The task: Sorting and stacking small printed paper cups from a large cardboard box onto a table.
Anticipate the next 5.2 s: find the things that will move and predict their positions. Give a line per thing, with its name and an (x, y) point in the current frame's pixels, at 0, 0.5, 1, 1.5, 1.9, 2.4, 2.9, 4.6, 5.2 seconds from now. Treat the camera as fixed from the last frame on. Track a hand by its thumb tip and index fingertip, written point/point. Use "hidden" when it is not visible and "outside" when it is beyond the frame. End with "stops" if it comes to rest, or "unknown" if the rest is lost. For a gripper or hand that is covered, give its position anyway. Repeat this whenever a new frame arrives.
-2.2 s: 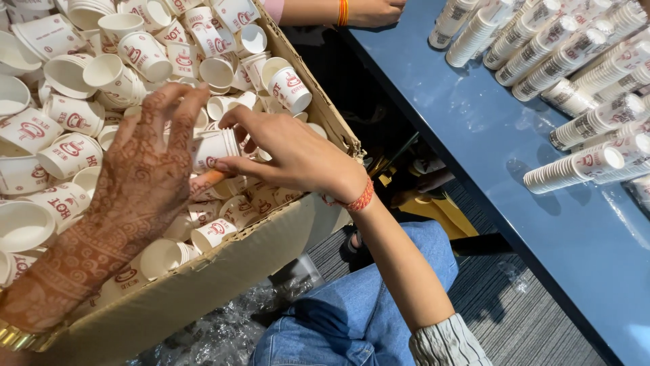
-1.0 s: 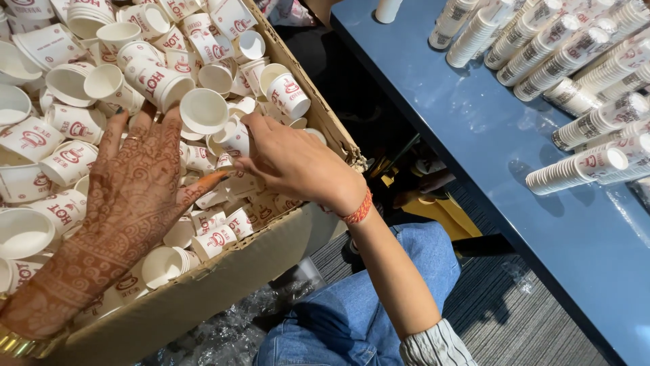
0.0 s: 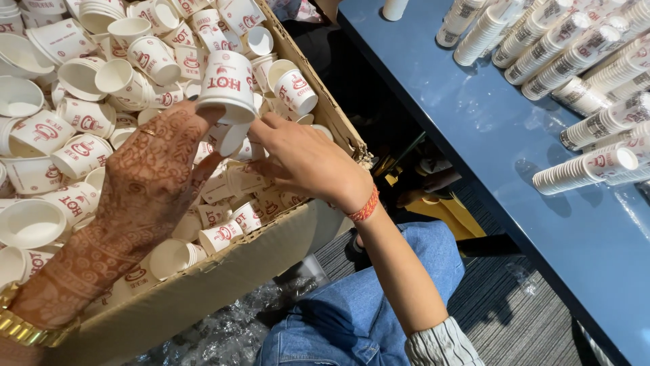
stack of nested paper cups: (244, 145) (234, 135) (233, 152) (244, 136) (243, 134) (242, 141) stops
paper cup printed HOT: (226, 87) (218, 99) (225, 94) (215, 72) (195, 111) (194, 122) (192, 132) hidden hidden
left hand: (219, 161)/(205, 121) (202, 160)/(197, 105) (207, 169)/(226, 127) (211, 167)/(201, 118) (180, 159)/(176, 136) (198, 158)/(182, 138) (206, 175)/(191, 138) unknown
right hand: (254, 171)/(260, 139) (247, 157)/(250, 95) (243, 178)/(258, 136) (246, 161)/(265, 135) (250, 157)/(266, 127) (246, 165)/(261, 129) (245, 169)/(261, 135) stops

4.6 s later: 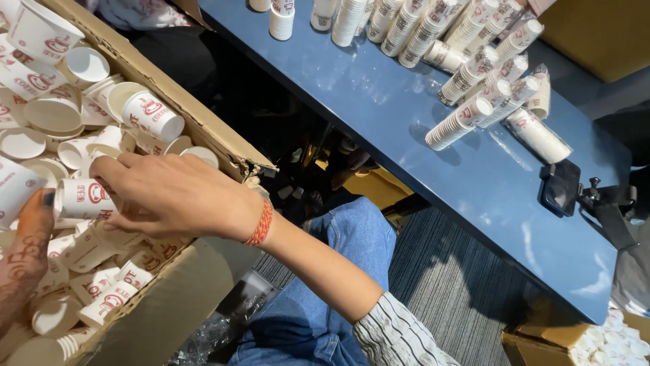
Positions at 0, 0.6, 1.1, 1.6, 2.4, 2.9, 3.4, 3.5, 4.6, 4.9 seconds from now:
stack of nested paper cups: (89, 198) (98, 199) (109, 193) (116, 186) (115, 178) (101, 180) (85, 182) (82, 183) (76, 202) (48, 209)
paper cup printed HOT: hidden hidden hidden (92, 174) (93, 189) hidden hidden hidden hidden hidden
right hand: (107, 222)/(114, 181) (111, 224)/(120, 182) (127, 214)/(102, 168) (118, 206)/(75, 168) (114, 214)/(112, 175) unknown

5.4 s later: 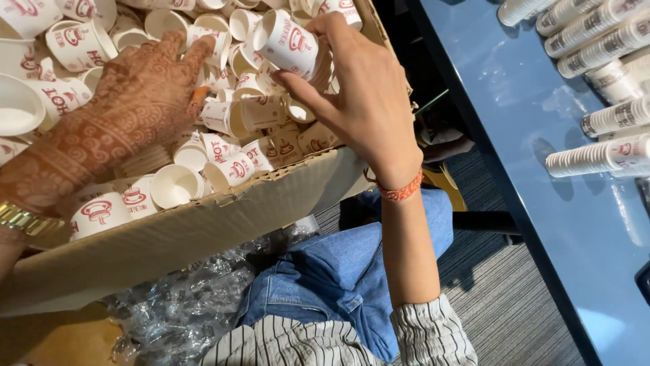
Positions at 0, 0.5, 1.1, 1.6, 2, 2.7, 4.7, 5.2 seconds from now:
stack of nested paper cups: (292, 47) (299, 41) (300, 54) (297, 59) (293, 41) (291, 46) (301, 62) (302, 63)
white paper cup with small red text: (206, 46) (219, 51) (253, 26) (279, 54) hidden hidden hidden hidden
paper cup with red coffee logo: hidden hidden hidden hidden (199, 25) (224, 12) hidden hidden
left hand: (203, 95)/(201, 36) (207, 105)/(191, 41) (249, 31)/outside (262, 59)/(263, 14) (199, 87)/(222, 30) (230, 55)/outside unknown
right hand: (283, 73)/(314, 29) (290, 70)/(326, 22) (282, 80)/(314, 27) (275, 94)/(302, 29) (285, 72)/(318, 21) (281, 80)/(311, 23) (291, 87)/(323, 48) (297, 85)/(318, 39)

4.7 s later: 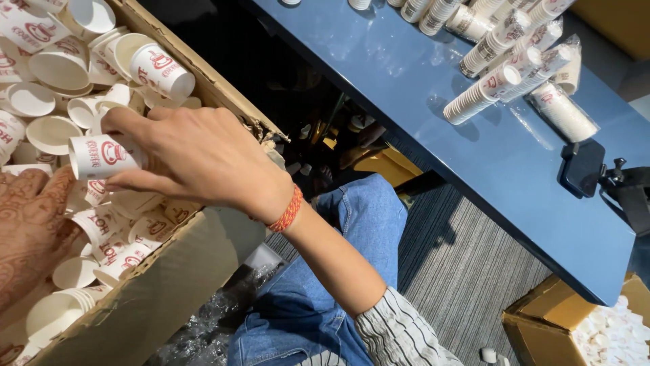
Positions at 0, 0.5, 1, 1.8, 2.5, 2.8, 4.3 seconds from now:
stack of nested paper cups: (110, 157) (105, 159) (85, 163) (72, 149) (70, 152) (81, 151) (101, 165)
paper cup printed HOT: hidden hidden (9, 149) outside outside outside outside
right hand: (107, 186)/(133, 131) (107, 184)/(117, 128) (91, 194)/(112, 144) (73, 181)/(94, 121) (67, 180)/(91, 120) (78, 178)/(97, 124) (100, 200)/(110, 135)

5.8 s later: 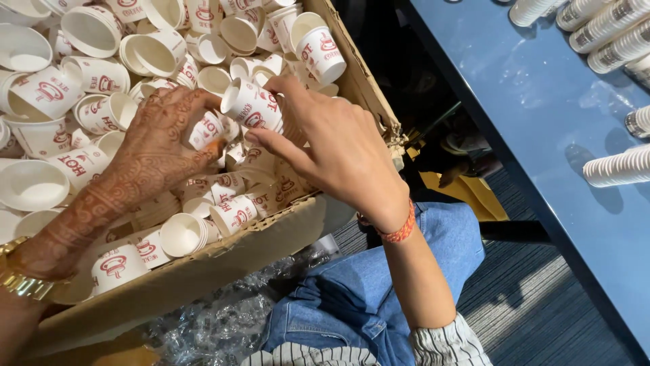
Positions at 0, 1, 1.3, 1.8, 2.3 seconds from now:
stack of nested paper cups: (256, 107) (255, 110) (266, 126) (272, 139) (259, 130)
white paper cup with red print: (206, 130) (202, 133) (225, 133) (243, 139) hidden
left hand: (217, 151)/(214, 106) (220, 137)/(215, 112) (233, 161)/(236, 94) (232, 172)/(237, 119) (212, 173)/(204, 81)
right hand: (252, 135)/(281, 89) (248, 136)/(279, 102) (260, 148)/(280, 98) (268, 159)/(266, 101) (268, 151)/(265, 91)

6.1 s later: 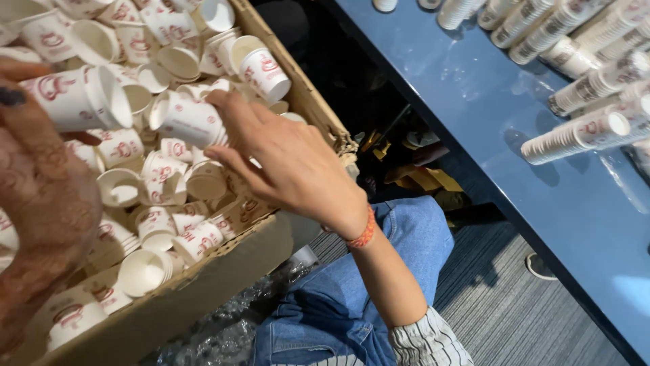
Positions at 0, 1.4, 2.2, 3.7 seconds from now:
stack of nested paper cups: (193, 120) (186, 146) (181, 135) (198, 126)
paper cup with red coffee logo: (76, 99) (163, 140) hidden hidden
left hand: (18, 114)/(45, 88) (170, 149)/(169, 98) (158, 153)/(121, 82) (146, 135)/(135, 77)
right hand: (211, 156)/(216, 105) (201, 174)/(202, 110) (196, 170)/(197, 106) (203, 169)/(207, 99)

